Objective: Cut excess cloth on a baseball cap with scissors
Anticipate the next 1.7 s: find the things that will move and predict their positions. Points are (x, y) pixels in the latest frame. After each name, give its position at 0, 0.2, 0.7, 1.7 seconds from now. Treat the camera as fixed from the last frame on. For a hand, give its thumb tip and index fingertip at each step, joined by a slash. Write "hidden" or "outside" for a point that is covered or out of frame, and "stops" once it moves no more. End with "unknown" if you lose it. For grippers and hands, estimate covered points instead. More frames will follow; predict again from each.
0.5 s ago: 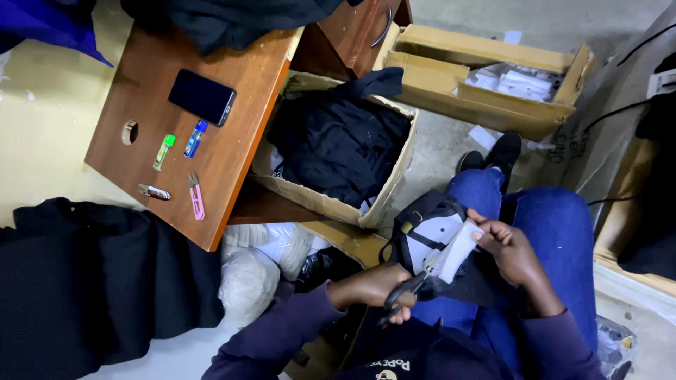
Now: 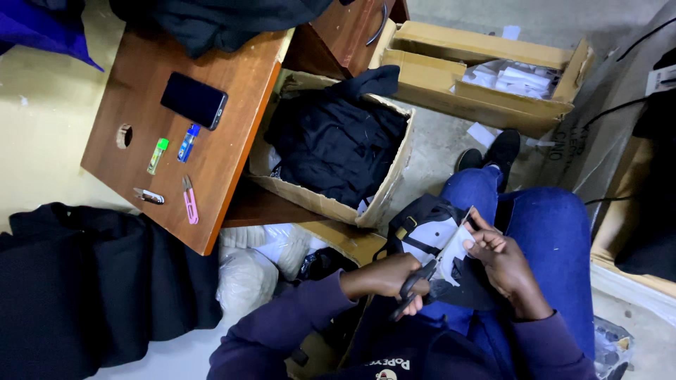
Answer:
black-handled scissors: (428, 271) (423, 247) (459, 190) (438, 206)
white strip of excess cloth: (456, 248) (454, 254) (498, 148) hidden
left hand: (425, 290)/(418, 307) (424, 271)/(421, 277) (450, 226)/(443, 202) (436, 243)/(421, 217)
right hand: (467, 245)/(469, 246) (461, 250)/(463, 249) (524, 151)/(527, 149) (509, 154)/(501, 162)

